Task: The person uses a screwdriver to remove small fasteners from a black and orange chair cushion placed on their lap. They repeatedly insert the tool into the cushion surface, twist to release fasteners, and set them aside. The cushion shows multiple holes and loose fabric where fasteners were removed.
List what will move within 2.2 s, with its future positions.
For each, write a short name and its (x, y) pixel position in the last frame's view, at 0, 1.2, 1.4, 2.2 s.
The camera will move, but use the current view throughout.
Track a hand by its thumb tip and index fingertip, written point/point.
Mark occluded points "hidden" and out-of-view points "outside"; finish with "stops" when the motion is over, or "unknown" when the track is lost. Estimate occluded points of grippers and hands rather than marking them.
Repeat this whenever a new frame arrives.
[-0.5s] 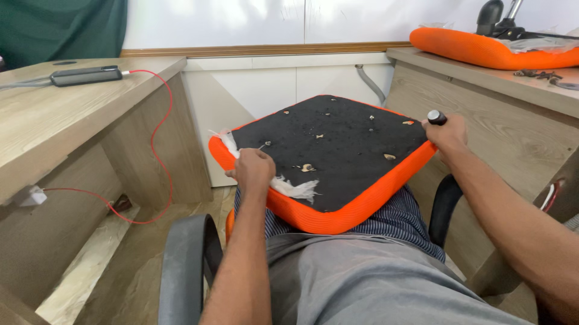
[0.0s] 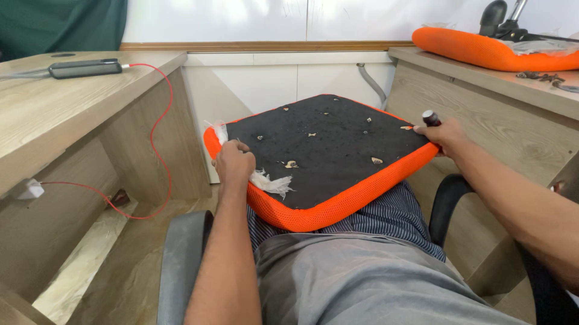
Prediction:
black and red screwdriver: (433, 123) (428, 133) (436, 141) (427, 147)
left hand: (246, 157)/(244, 147) (236, 164)/(217, 152) (227, 158)/(220, 150) (218, 157)/(194, 151)
right hand: (415, 129)/(429, 133) (408, 136)/(418, 139) (413, 144)/(430, 149) (403, 144)/(418, 152)

